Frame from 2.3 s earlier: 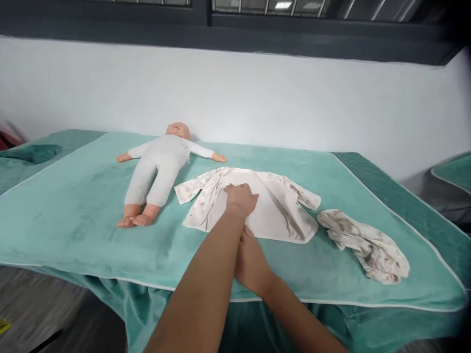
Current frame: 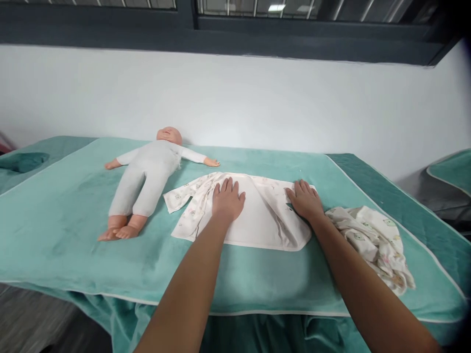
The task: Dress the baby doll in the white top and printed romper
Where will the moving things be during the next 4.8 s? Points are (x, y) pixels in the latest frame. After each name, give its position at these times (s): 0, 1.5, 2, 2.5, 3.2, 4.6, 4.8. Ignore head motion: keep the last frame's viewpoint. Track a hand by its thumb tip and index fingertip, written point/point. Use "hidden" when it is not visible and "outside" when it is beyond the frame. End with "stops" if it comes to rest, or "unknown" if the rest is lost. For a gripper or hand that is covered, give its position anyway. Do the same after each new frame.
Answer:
baby doll: (152, 165) (149, 175) (170, 176) (250, 199) (247, 207) (252, 210) (252, 210)
white long-sleeved baby top: (244, 210) (242, 214) (242, 214) (242, 214) (242, 214) (231, 209) (232, 210)
left hand: (242, 193)/(236, 182) (126, 171)/(144, 170) (161, 173)/(170, 166) (237, 200)/(235, 184) (224, 203)/(225, 195) (209, 172)/(212, 180) (213, 174)/(215, 184)
right hand: (287, 190)/(294, 183) (155, 144)/(168, 146) unknown

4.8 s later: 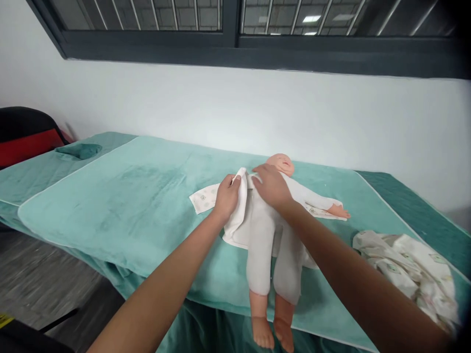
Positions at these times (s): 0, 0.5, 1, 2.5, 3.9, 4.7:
baby doll: (277, 216) (279, 213) (266, 208) (256, 211) stops
white long-sleeved baby top: (252, 214) (262, 213) (261, 209) (247, 204) (249, 203) (264, 202)
left hand: (242, 176)/(242, 186) (249, 176)/(248, 186) (246, 169)/(248, 176) (206, 207)/(204, 192) (178, 195)/(184, 191) (306, 193)/(311, 185)
right hand: (259, 178)/(255, 175) (301, 191)/(300, 203) (282, 193)/(283, 190) (286, 199)/(285, 193) (314, 186)/(314, 186) (335, 179)/(330, 174)

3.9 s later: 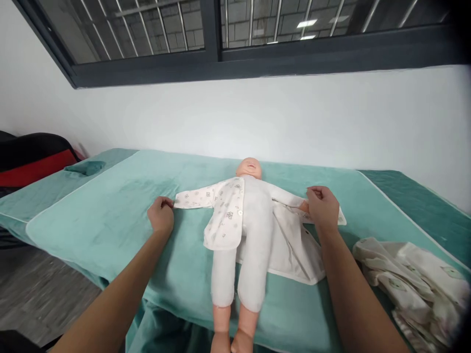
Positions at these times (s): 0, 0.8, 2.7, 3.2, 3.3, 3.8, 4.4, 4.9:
white long-sleeved baby top: (243, 211) (253, 211) (263, 208) (253, 205) (252, 205) (244, 210) stops
left hand: (168, 207)/(174, 202) (296, 199)/(301, 190) (280, 176)/(275, 176) (265, 184)/(273, 172) (260, 178)/(268, 170) (244, 176)/(244, 172) (248, 168)/(247, 176) (218, 243)/(221, 230)
right hand: (306, 191)/(307, 190) (325, 183)/(320, 177) (289, 212)/(280, 194) (277, 225)/(268, 211) (272, 224)/(270, 221) (280, 210)/(275, 215) (258, 218)/(253, 201) (252, 199)/(255, 194)

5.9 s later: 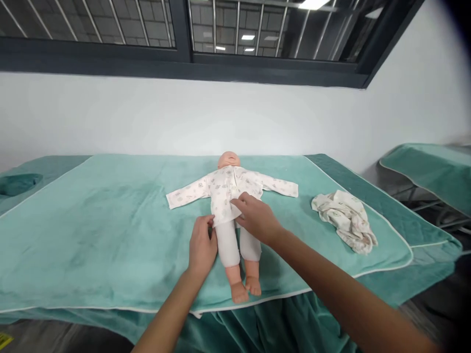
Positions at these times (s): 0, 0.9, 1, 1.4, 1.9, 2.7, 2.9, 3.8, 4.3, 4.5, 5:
left hand: (215, 228)/(217, 220) (205, 209)/(206, 204) (203, 207)/(200, 198) (193, 206)/(182, 194) (192, 205)/(176, 194) (190, 204)/(175, 193) (189, 205)/(171, 194) (198, 206)/(201, 192) (205, 204)/(206, 199) stops
right hand: (242, 215)/(234, 207) (249, 220)/(246, 225) (251, 219)/(249, 223) (287, 196)/(290, 188) (295, 190)/(294, 184) (299, 178)/(299, 175) (295, 183)/(294, 179) (262, 225)/(259, 217) (247, 215)/(253, 213) (250, 207)/(249, 210) (266, 225)/(262, 210)

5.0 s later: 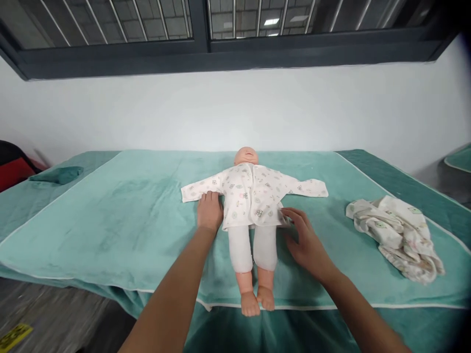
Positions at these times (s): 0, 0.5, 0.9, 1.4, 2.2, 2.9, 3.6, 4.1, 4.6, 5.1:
baby doll: (250, 205) (250, 205) (250, 205) (251, 199) (254, 177) stops
white long-sleeved baby top: (251, 193) (252, 195) (252, 194) (252, 189) (255, 169) stops
printed romper pants: (395, 233) (395, 233) (395, 233) (395, 233) (395, 233) (395, 233) (383, 225) (369, 320) (319, 291) outside
left hand: (217, 202)/(219, 197) (216, 202)/(219, 197) (217, 201)/(219, 196) (228, 191)/(231, 186) (235, 175)/(236, 175) (237, 199)/(236, 198) (239, 213)/(238, 211) unknown
right hand: (284, 230)/(280, 213) (284, 233)/(286, 223) (288, 196)/(286, 196) (281, 175)/(270, 173) (274, 168)/(268, 167) (317, 239)/(310, 227) (385, 232)/(381, 238) unknown

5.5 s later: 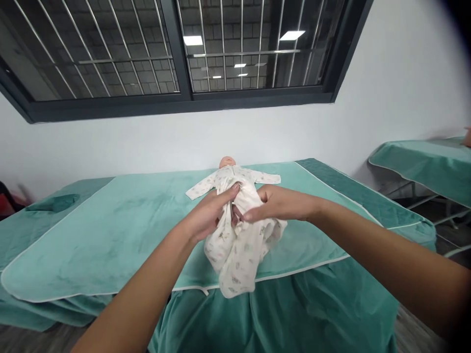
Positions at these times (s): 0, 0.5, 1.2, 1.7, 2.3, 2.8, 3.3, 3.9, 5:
printed romper pants: (241, 235) (238, 234) (246, 289) (238, 241) (241, 223) (242, 208) (242, 213) (242, 217) (240, 208)
left hand: (240, 186)/(243, 199) (235, 197)/(240, 187) (248, 271)/(254, 257) (243, 211)/(242, 211) (250, 197)/(247, 192) (246, 187)/(246, 181) (246, 197)/(255, 188) (241, 202)/(241, 198) (238, 188)/(235, 190)
right hand: (248, 216)/(246, 221) (246, 220)/(239, 224) (259, 274)/(255, 274) (253, 215)/(252, 218) (261, 196)/(260, 196) (263, 188)/(263, 188) (265, 190)/(265, 189) (257, 208)/(257, 197) (238, 185)/(241, 186)

